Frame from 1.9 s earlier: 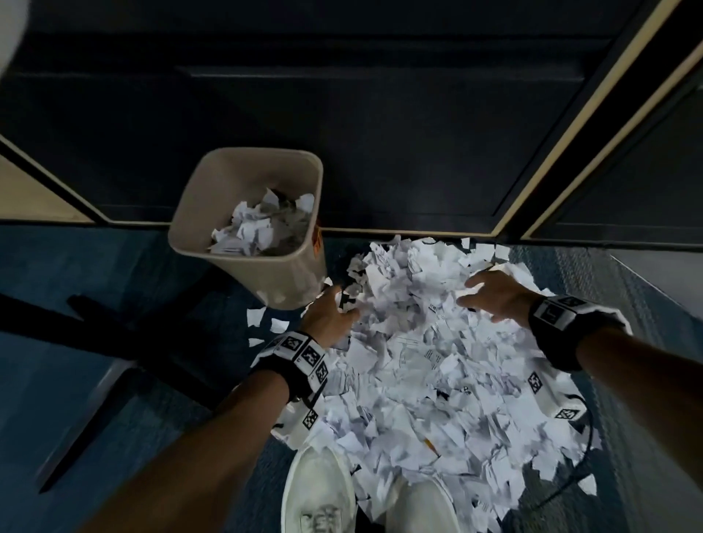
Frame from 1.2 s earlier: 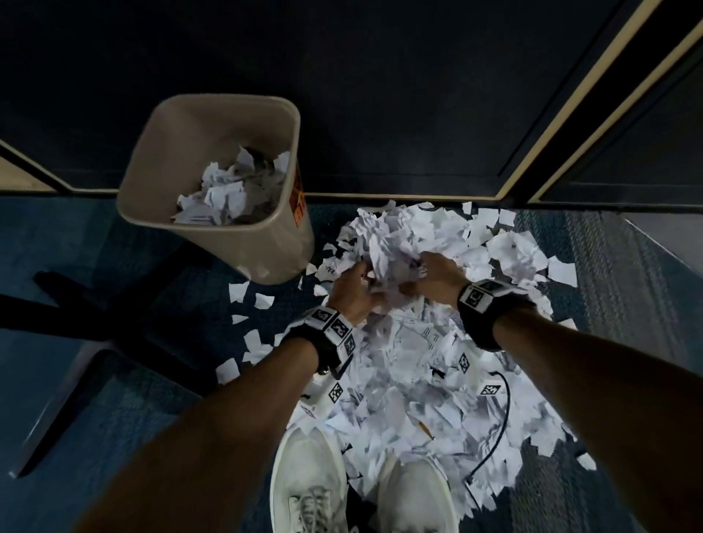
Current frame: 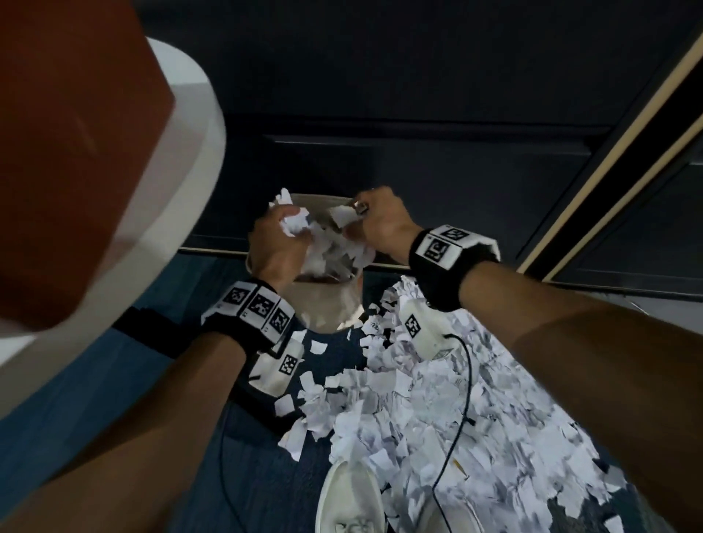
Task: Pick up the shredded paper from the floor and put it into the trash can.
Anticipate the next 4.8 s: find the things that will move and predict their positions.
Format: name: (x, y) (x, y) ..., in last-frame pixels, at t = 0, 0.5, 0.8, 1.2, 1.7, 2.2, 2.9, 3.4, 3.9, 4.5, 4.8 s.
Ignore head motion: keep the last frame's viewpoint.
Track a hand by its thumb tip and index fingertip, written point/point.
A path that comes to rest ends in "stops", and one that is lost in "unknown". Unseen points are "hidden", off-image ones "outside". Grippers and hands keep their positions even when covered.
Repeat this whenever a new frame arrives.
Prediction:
handful of white paper scraps: (325, 236) (324, 259) (324, 259) hidden hidden hidden hidden hidden hidden hidden hidden
handful of white paper scraps: hidden hidden hidden hidden hidden (358, 385) (384, 363) (393, 297) (324, 237) (319, 255) (319, 255)
left hand: (314, 230)/(307, 206) (313, 246)/(318, 233) (348, 340)/(354, 334) (296, 410)/(289, 378) (300, 399)/(303, 400) (340, 386)/(311, 372) (371, 378)/(370, 368) (369, 291)/(368, 278) (298, 234)/(295, 220) (378, 266)/(388, 260) (410, 316)/(414, 305)
right hand: (344, 230)/(350, 221) (365, 249)/(363, 241) (413, 321)/(408, 327) (403, 372)/(401, 377) (400, 372)/(394, 378) (380, 389)/(383, 338) (405, 367)/(403, 360) (428, 290)/(430, 285) (327, 234)/(330, 226) (420, 248)/(414, 244) (493, 317)/(487, 319)

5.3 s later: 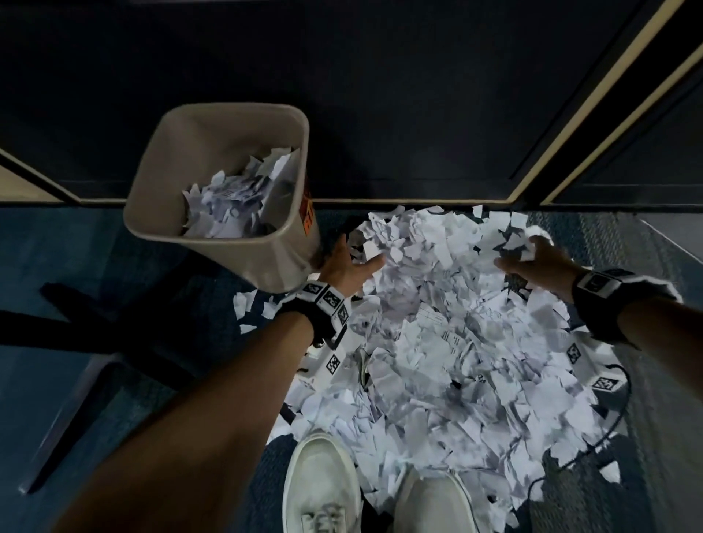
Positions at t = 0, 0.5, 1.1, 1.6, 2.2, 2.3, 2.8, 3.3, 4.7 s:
handful of white paper scraps: hidden (409, 271) (410, 217) (204, 127) (189, 173) (189, 173) (189, 173) hidden hidden
handful of white paper scraps: hidden hidden hidden hidden hidden hidden hidden (439, 343) (375, 290)
left hand: (388, 255)/(347, 233) (392, 279)/(392, 267) (375, 225)/(382, 207) (202, 133)/(189, 94) (223, 176)/(233, 155) (266, 193)/(274, 174) (378, 318)/(373, 292) (439, 398)/(440, 324) (357, 319)/(359, 294)
right hand: (488, 259)/(528, 240) (429, 284)/(435, 275) (454, 229)/(457, 216) (293, 149)/(299, 134) (310, 162)/(303, 152) (329, 174)/(327, 169) (447, 324)/(451, 309) (440, 386)/(453, 318) (394, 302)/(396, 286)

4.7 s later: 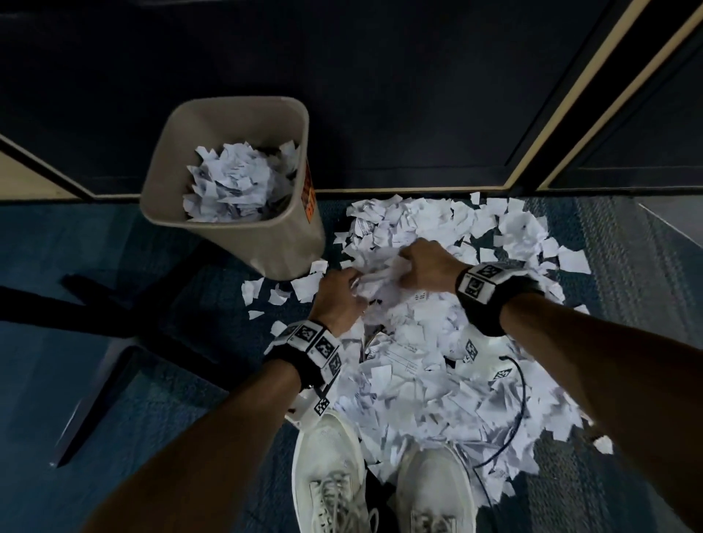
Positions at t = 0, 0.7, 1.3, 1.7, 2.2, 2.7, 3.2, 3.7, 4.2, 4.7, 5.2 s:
handful of white paper scraps: (381, 277) (346, 170) (262, 172) (270, 163) (240, 173) (240, 173) hidden hidden hidden hidden hidden
handful of white paper scraps: hidden hidden hidden hidden hidden hidden (460, 324) (452, 296) (404, 196) (219, 138) (220, 163)
left hand: (365, 301)/(366, 279) (305, 176)/(286, 142) (213, 137)/(197, 119) (235, 172)/(244, 154) (288, 156)/(302, 140) (438, 324)/(437, 287) (437, 369)/(456, 312) (414, 294)/(426, 283) (352, 196)/(349, 182) (207, 142)/(186, 89) (238, 196)/(242, 176)
right hand: (399, 285)/(401, 271) (375, 172)/(377, 160) (217, 111)/(237, 129) (274, 138)/(265, 133) (369, 175)/(358, 170) (474, 306)/(474, 295) (450, 352)/(461, 294) (489, 309)/(488, 285) (425, 209)/(431, 177) (212, 127)/(235, 117) (303, 127)/(296, 133)

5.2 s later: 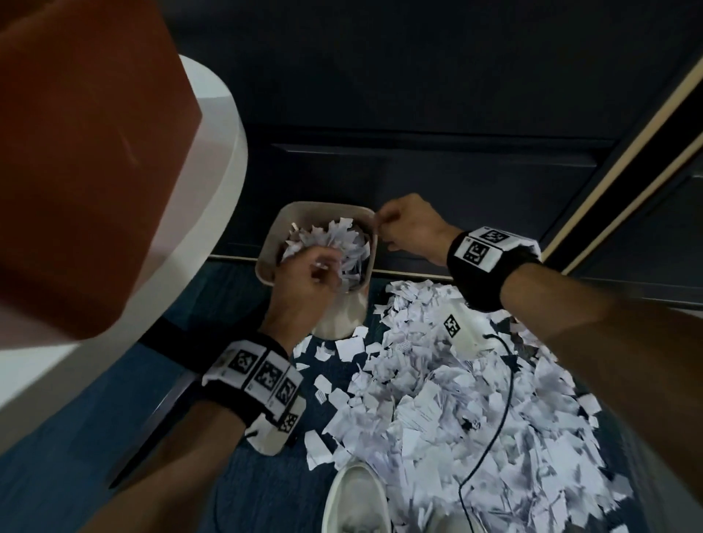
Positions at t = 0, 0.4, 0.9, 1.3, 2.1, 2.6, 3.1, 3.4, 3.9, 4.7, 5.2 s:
handful of white paper scraps: hidden hidden hidden (433, 315) (434, 308) (397, 235) (327, 242) (339, 254) (346, 255) (315, 258) hidden
handful of white paper scraps: hidden hidden hidden hidden hidden hidden hidden hidden hidden (453, 383) (444, 362)
left hand: (338, 271)/(345, 259) (385, 348)/(395, 347) (415, 319)/(403, 294) (415, 316)/(398, 283) (414, 306)/(419, 296) (369, 231)/(372, 213) (302, 233)/(307, 211) (339, 237)/(331, 221) (346, 253)/(351, 227) (438, 433)/(444, 383) (417, 376)/(421, 371)
right hand: (382, 230)/(376, 233) (455, 313)/(453, 317) (480, 329)/(489, 319) (462, 311)/(489, 293) (462, 315)/(456, 299) (430, 241)/(428, 217) (318, 239)/(326, 215) (343, 221)/(343, 218) (398, 241)/(391, 249) (453, 403)/(463, 351) (471, 378)/(472, 368)

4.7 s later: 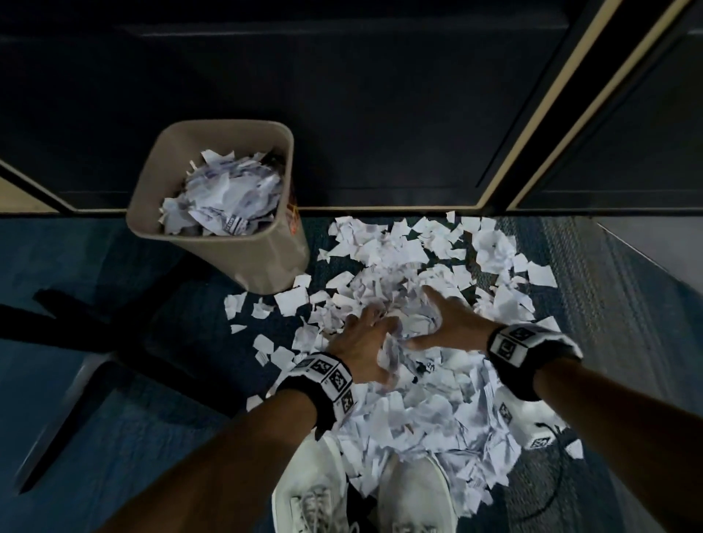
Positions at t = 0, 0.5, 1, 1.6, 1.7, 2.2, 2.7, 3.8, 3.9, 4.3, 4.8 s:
handful of white paper scraps: (406, 324) (395, 303) (340, 221) (219, 184) (219, 185) (237, 184) (222, 195) hidden hidden hidden hidden
handful of white paper scraps: hidden hidden hidden hidden hidden hidden hidden (392, 289) (392, 282) (389, 292) (396, 271)
left hand: (391, 380)/(397, 326) (364, 323)/(369, 317) (283, 219)/(282, 199) (187, 198)/(197, 176) (188, 197)/(194, 172) (227, 200)/(229, 182) (374, 312)/(372, 288) (340, 295)/(344, 281) (357, 295)/(344, 270) (383, 322)/(377, 296) (362, 282)/(366, 274)
right hand: (406, 347)/(417, 287) (425, 317)/(427, 306) (384, 222)/(386, 211) (217, 174)/(221, 165) (217, 184)/(226, 167) (292, 154)/(279, 155) (420, 293)/(422, 296) (443, 292)/(443, 267) (431, 282)/(440, 261) (401, 307)/(407, 296) (420, 270)/(422, 253)

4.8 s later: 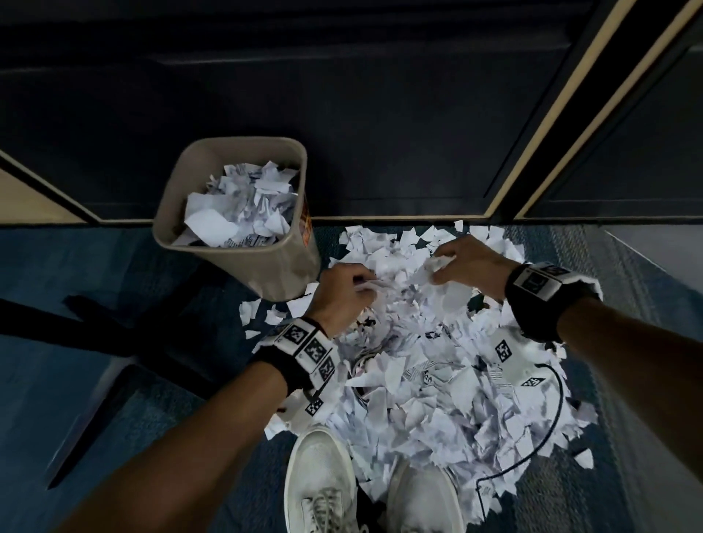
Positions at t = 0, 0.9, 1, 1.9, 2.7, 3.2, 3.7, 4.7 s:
handful of white paper scraps: (406, 280) (261, 204) (260, 199) (271, 198) (261, 210) hidden hidden hidden
handful of white paper scraps: hidden hidden hidden hidden hidden hidden (350, 309) (368, 301)
left hand: (373, 291)/(377, 284) (225, 204)/(233, 188) (224, 217)/(235, 204) (274, 227)/(267, 213) (271, 335)/(268, 329) (268, 322)/(250, 307) (327, 325)/(335, 327) (339, 315)/(344, 308)
right hand: (429, 280)/(431, 263) (230, 180)/(254, 164) (232, 188)/(253, 163) (291, 184)/(290, 173) (377, 284)/(381, 286) (377, 309)/(378, 306) (379, 309)/(383, 303) (401, 308)/(396, 284)

